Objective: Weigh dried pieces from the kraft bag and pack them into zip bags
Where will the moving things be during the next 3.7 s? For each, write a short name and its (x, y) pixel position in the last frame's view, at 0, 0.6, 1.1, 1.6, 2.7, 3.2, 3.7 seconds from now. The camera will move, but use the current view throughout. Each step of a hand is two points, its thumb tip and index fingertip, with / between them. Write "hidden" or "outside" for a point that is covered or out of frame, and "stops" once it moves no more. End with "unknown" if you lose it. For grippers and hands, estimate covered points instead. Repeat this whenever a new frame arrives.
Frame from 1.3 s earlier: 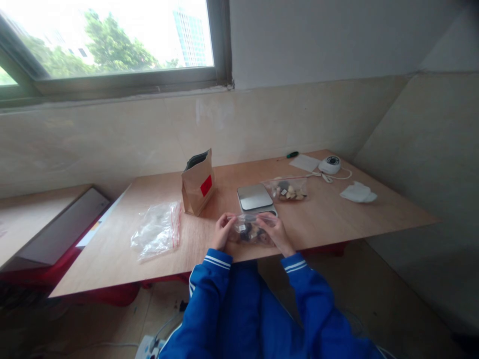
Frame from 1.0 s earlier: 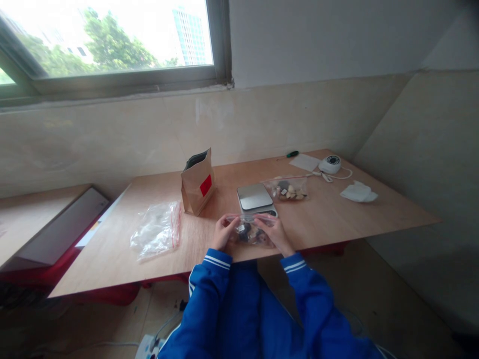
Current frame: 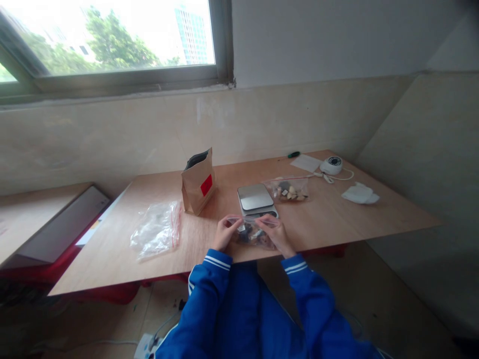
clear zip bag of dried pieces: (250, 231) (250, 231) (249, 231) (249, 232) (259, 219) (301, 203) (298, 196)
left hand: (243, 220)/(242, 218) (243, 221)/(241, 221) (245, 222)/(245, 222) (245, 222)/(245, 223) (228, 213)/(236, 218) (218, 214)/(217, 211) (198, 205)/(189, 198)
right hand: (257, 221)/(256, 222) (253, 221)/(252, 221) (252, 221)/(251, 220) (249, 223)/(249, 222) (268, 204)/(267, 200) (300, 194)/(317, 185) (265, 191)/(270, 176)

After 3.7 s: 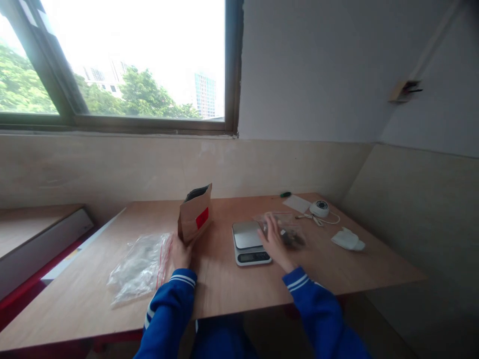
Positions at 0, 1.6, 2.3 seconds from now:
kraft paper bag with red label: (195, 216) (210, 237) (203, 219)

